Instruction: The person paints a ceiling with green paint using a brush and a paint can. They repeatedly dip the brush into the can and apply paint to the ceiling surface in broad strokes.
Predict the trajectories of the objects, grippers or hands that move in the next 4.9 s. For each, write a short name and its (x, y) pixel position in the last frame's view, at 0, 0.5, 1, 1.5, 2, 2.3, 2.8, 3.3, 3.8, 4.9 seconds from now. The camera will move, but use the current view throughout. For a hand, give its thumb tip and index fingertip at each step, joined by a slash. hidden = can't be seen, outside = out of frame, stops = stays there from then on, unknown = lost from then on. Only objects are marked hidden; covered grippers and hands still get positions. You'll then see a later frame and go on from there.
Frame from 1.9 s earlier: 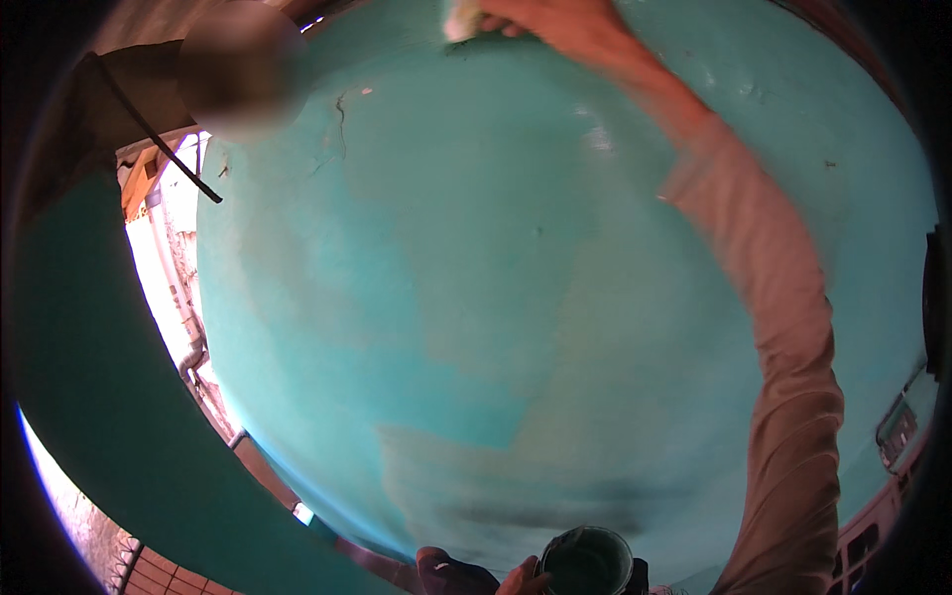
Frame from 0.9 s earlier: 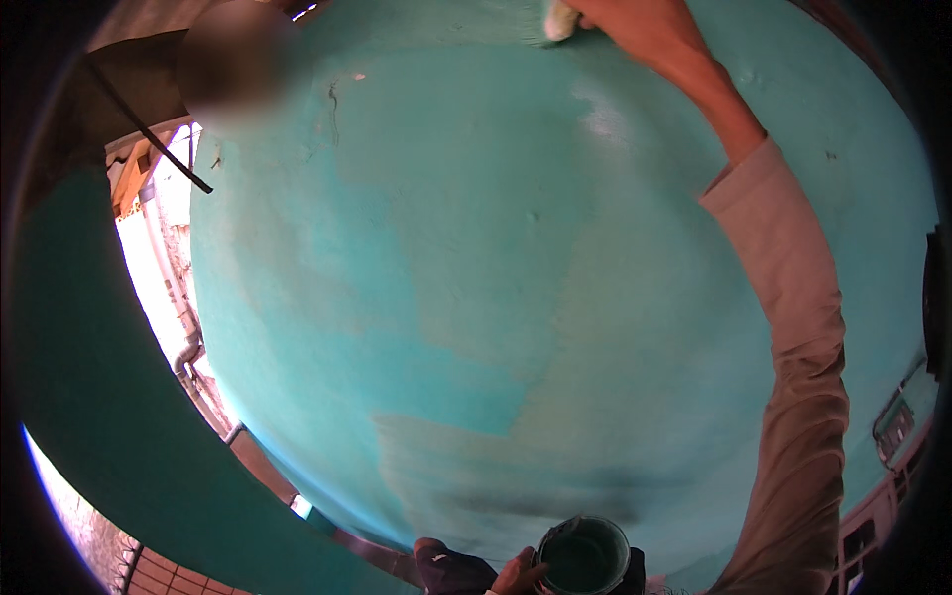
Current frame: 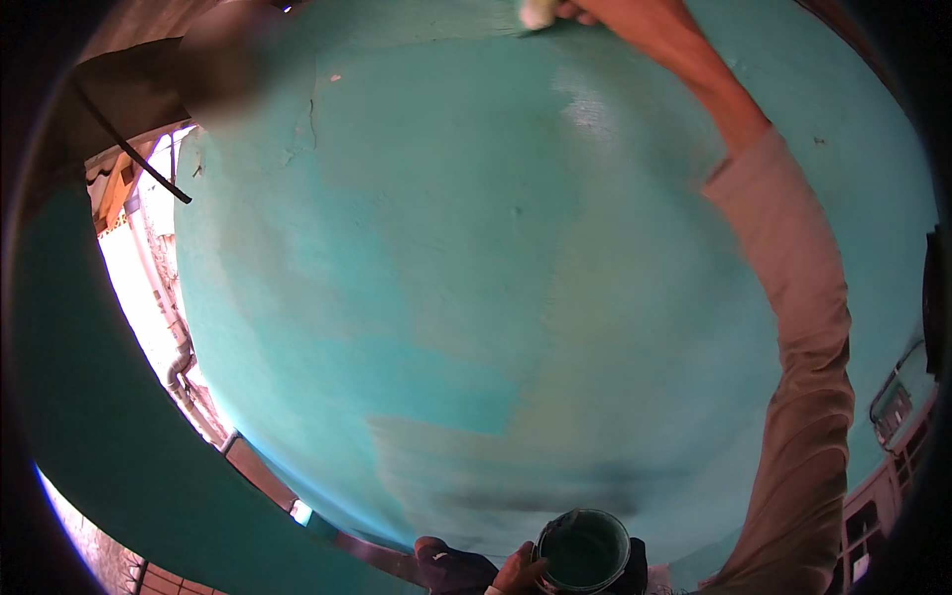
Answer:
yellow-handled paintbrush: (540, 9) (433, 10) (404, 34) (557, 26) (406, 27) (521, 40) (643, 19) (378, 66) (510, 69) (614, 102)
right hand: outside outside (394, 32)/(406, 36) (534, 22)/(537, 26) (427, 57)/(404, 31) (536, 73)/(511, 54) (642, 30)/(621, 18) (361, 60)/(379, 70) (491, 61)/(503, 65) (606, 91)/(607, 91)

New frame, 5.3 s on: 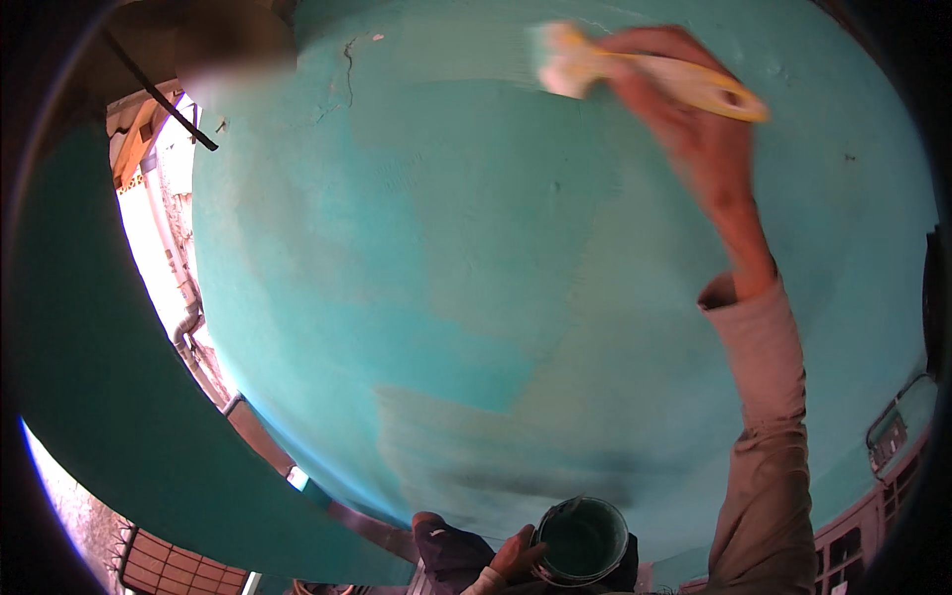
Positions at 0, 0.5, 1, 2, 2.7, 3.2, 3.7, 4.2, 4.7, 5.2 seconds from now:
yellow-handled paintbrush: (625, 70) (496, 101) (636, 129) (520, 114) (559, 141) (501, 149) (654, 208) (429, 170) (534, 173) (655, 205)
small can of green paint: (582, 540) (580, 539) (578, 541) (579, 543) (580, 541) (578, 541) (568, 542) (566, 541) (567, 540) (560, 543)
right hand: (615, 74)/(609, 55) (501, 126)/(478, 117) (658, 152)/(633, 139) (502, 112)/(519, 101) (544, 140)/(555, 126) (486, 151)/(498, 136) (632, 205)/(635, 178) (413, 190)/(412, 167) (516, 172)/(520, 158) (632, 211)/(629, 183)

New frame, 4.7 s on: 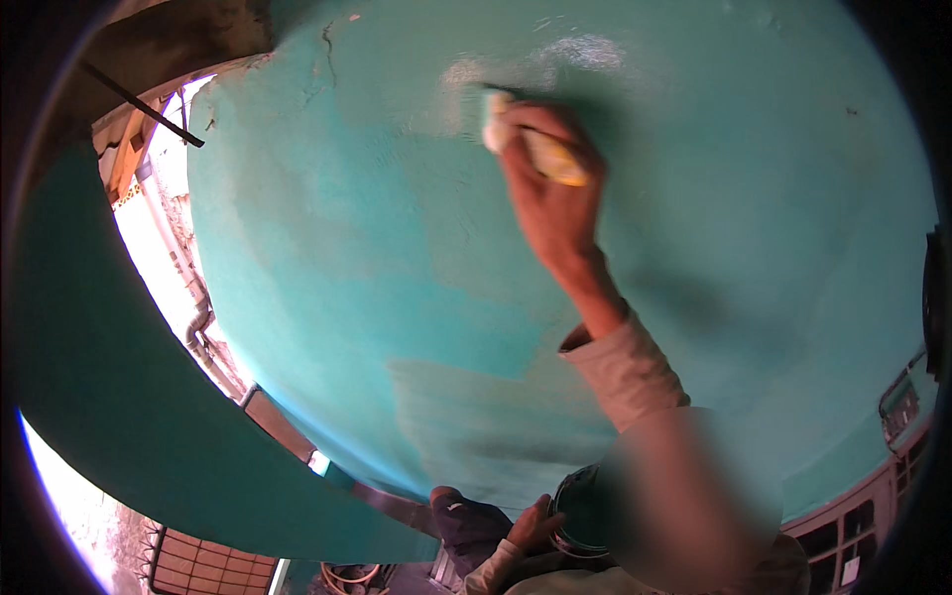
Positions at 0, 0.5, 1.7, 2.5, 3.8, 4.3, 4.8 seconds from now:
yellow-handled paintbrush: (524, 137) (652, 161) (707, 204) (601, 500) (635, 494) (643, 427) (470, 216)
right hand: (506, 137)/(508, 122) (629, 169)/(623, 140) (693, 200)/(698, 186) (594, 512)/(589, 504) (653, 486)/(640, 485) (672, 431)/(654, 417) (461, 225)/(453, 198)

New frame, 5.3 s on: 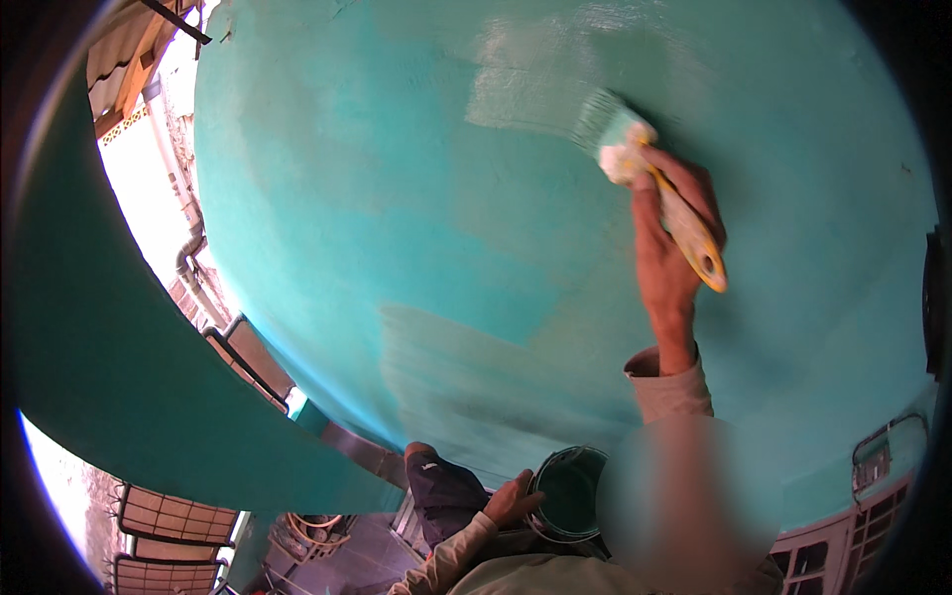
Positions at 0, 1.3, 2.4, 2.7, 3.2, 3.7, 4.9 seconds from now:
yellow-handled paintbrush: (654, 178) (566, 181) (446, 181) (603, 223) (653, 178) (368, 113) (327, 59)
right hand: (642, 178)/(649, 152) (545, 186)/(546, 161) (426, 199)/(431, 174) (590, 231)/(584, 208) (629, 178)/(630, 152) (370, 123)/(364, 105) (328, 73)/(328, 57)

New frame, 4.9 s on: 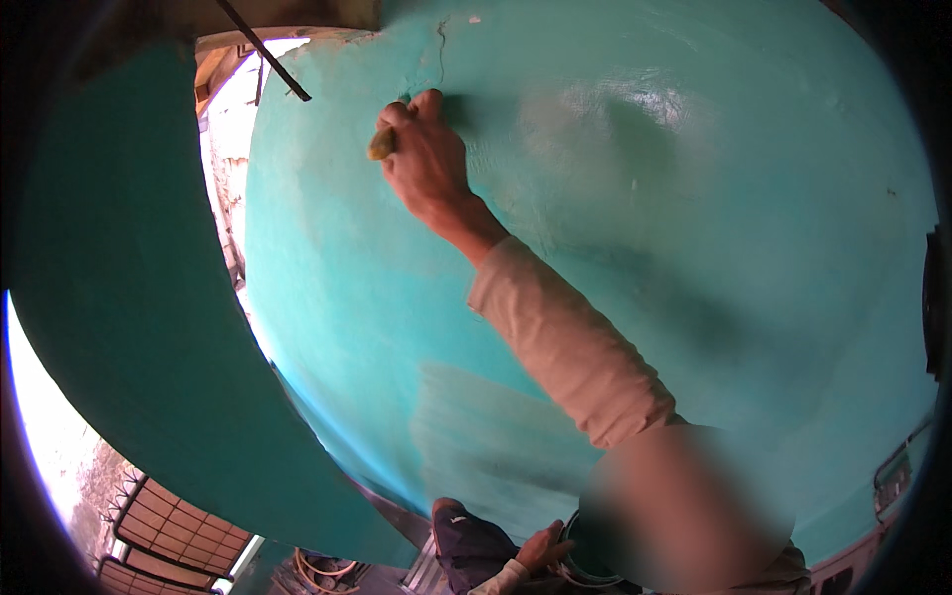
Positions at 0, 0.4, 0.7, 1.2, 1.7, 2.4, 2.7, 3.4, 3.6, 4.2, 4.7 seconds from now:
yellow-handled paintbrush: (390, 128) (500, 101) (476, 69) (476, 23) (473, 17) (417, 122) (478, 12) (401, 133) (434, 87) (605, 27) (440, 28)
small can of green paint: (586, 541) (589, 542) (590, 541) (592, 540) (593, 541) (594, 541) (593, 543) (591, 544) (587, 543) (591, 543) (605, 540)
right hand: (390, 142)/(391, 127) (482, 112)/(486, 98) (462, 75)/(459, 60) (457, 24)/(462, 14) outside (442, 103)/(440, 103) (470, 5)/(480, 5) (421, 122)/(417, 119) (427, 99)/(426, 88) (601, 13)/(607, 10) (449, 34)/(449, 21)

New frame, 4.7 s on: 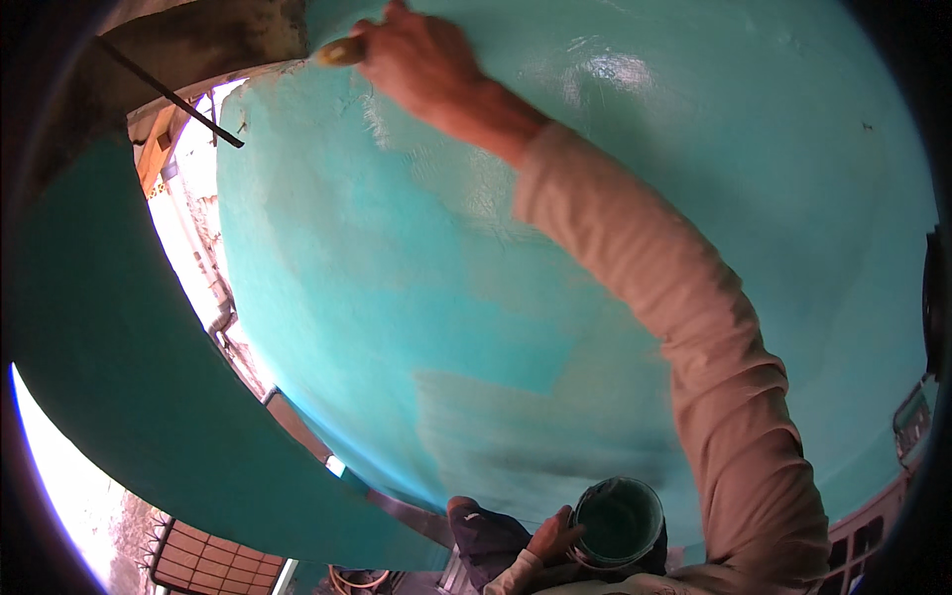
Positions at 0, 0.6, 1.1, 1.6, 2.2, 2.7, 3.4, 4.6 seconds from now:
yellow-handled paintbrush: (354, 49) (531, 47) (364, 166) (533, 207) (361, 236) (404, 250) (410, 239) (606, 280)
small can of green paint: (616, 522) (597, 528) (597, 528) (597, 526) (594, 528) (589, 527) (600, 526) (591, 523)
right hand: (364, 54)/(363, 40) (529, 48)/(543, 39) (359, 185)/(356, 169) (516, 210)/(502, 191) (351, 247)/(348, 236) (396, 263)/(388, 254) (404, 246)/(393, 236) (592, 275)/(591, 259)

